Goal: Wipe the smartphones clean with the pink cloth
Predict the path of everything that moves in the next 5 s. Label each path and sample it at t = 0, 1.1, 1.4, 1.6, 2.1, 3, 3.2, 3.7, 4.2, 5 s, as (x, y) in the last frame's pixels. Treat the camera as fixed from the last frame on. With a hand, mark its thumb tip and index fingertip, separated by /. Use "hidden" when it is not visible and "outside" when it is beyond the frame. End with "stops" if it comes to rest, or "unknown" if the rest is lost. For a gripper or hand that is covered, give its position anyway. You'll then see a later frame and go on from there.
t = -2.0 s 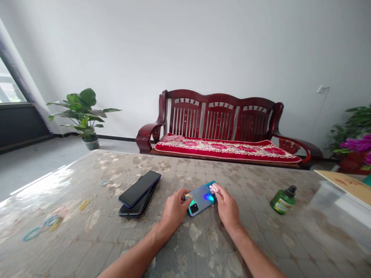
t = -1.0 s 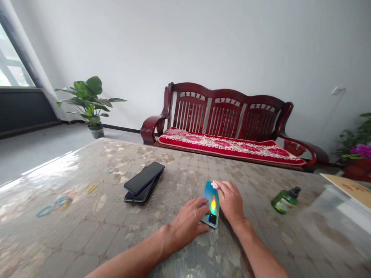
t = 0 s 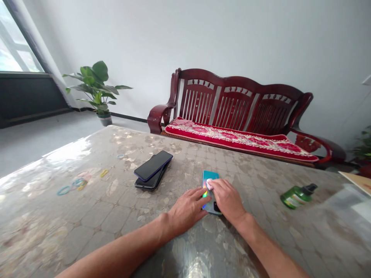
small pink cloth: (210, 184) (211, 175) (215, 184) (215, 178) (215, 181) (215, 180) (214, 179) (213, 184) (211, 178) (213, 189)
right hand: (214, 188)/(207, 185) (216, 180)/(207, 174) (221, 190)/(211, 184) (222, 183)/(212, 178) (222, 187)/(213, 181) (221, 183)/(212, 180) (221, 183)/(210, 179) (220, 189)/(209, 185) (216, 182)/(208, 180) (220, 194)/(211, 193)

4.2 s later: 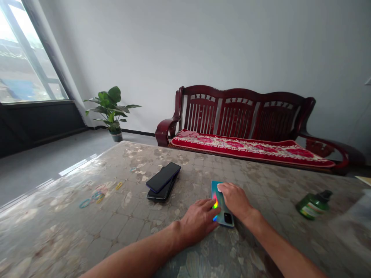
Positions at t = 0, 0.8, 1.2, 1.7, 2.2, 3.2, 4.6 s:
small pink cloth: (220, 188) (223, 199) (220, 198) (214, 184) (215, 189) (230, 208) (216, 202)
left hand: (219, 225)/(222, 213) (218, 222)/(220, 215) (219, 222)/(216, 221) (216, 220)/(215, 224) (219, 221)/(215, 222) (219, 220)/(217, 221) unknown
right hand: (225, 192)/(217, 190) (231, 204)/(221, 204) (225, 201)/(219, 203) (217, 188)/(213, 191) (218, 191)/(214, 195) (235, 209)/(228, 213) (218, 210)/(215, 213)

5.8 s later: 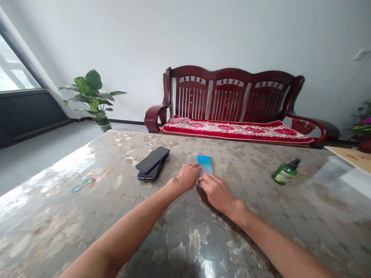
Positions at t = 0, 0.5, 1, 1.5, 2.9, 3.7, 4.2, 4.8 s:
small pink cloth: (200, 181) (214, 172) (214, 169) (212, 169) (207, 166) (220, 161) (226, 159) (228, 164)
left hand: (197, 174)/(200, 174) (201, 174)/(201, 175) (217, 190)/(204, 169) (210, 185)/(209, 177) (198, 176)/(205, 172) (196, 171)/(201, 169) (196, 171)/(199, 168) (195, 168)/(199, 166)
right hand: (206, 184)/(202, 189) (217, 173)/(211, 175) (212, 169)/(212, 166) (214, 169)/(212, 165) (216, 173)/(205, 166) (224, 165)/(215, 160) (231, 161)/(223, 158) (228, 164)/(223, 161)

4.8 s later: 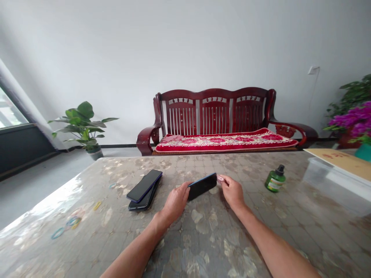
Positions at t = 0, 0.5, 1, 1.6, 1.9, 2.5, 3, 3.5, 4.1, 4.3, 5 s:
iridescent blue smartphone: (202, 187) (201, 194) (205, 199) (207, 200) (207, 200) (208, 199) stops
small pink cloth: (220, 178) (211, 180) (210, 182) (209, 183) (208, 185) (203, 182) (201, 185) (205, 186) (208, 183) (209, 183) (208, 186)
left hand: (188, 188)/(193, 185) (196, 209)/(197, 190) (203, 217)/(203, 202) (204, 220)/(205, 206) (206, 222)/(206, 205) (203, 220)/(205, 204) (204, 218)/(205, 204) (205, 219)/(205, 204) (205, 220)/(205, 204) (206, 221)/(205, 204) (205, 218)/(205, 203)
right hand: (221, 179)/(216, 176) (216, 184)/(207, 180) (215, 184)/(206, 181) (212, 185)/(205, 186) (211, 189)/(205, 188) (205, 185)/(201, 187) (204, 187)/(200, 189) (208, 188)/(203, 190) (212, 184)/(207, 185) (212, 185)/(208, 187) (212, 188)/(205, 187)

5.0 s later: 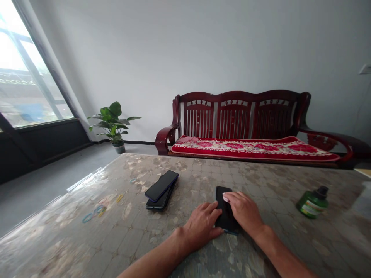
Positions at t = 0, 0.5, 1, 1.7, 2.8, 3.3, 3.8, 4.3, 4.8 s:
small pink cloth: (226, 196) (227, 195) (227, 195) (226, 189) (218, 188) (222, 194) (227, 201) stops
right hand: (231, 199)/(223, 196) (232, 197)/(223, 196) (231, 197)/(224, 196) (229, 192)/(224, 194) (220, 191)/(217, 195) (225, 197)/(220, 197) (233, 203)/(225, 204) (233, 203)/(227, 204) (230, 203)/(223, 204)

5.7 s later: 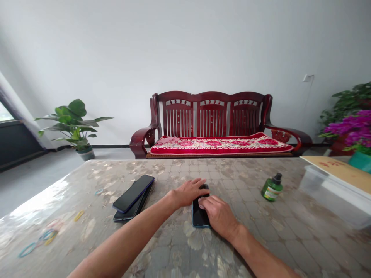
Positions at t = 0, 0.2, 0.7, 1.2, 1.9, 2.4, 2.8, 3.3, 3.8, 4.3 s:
iridescent blue smartphone: (201, 206) (202, 205) (201, 200) (197, 201) (197, 201) (197, 200) (198, 201) (197, 199) (197, 199) (196, 196)
small pink cloth: (201, 203) (202, 202) (208, 196) (211, 194) (207, 198) (202, 203) (195, 203) (212, 197) (214, 200) (212, 196)
left hand: (193, 197)/(210, 192) (196, 199)/(210, 192) (187, 208)/(192, 193) (184, 212)/(184, 193) (185, 213)/(184, 194) (185, 211)/(185, 193) (185, 211)/(185, 194) (186, 210)/(185, 193) (186, 210)/(185, 193) (185, 209)/(182, 192)
right hand: (204, 205)/(199, 207) (205, 205)/(200, 207) (212, 198)/(206, 200) (214, 195)/(209, 199) (210, 199)/(203, 199) (206, 207)/(198, 205) (199, 208)/(192, 205) (216, 200)/(210, 199) (218, 203)/(210, 202) (217, 199)/(209, 196)

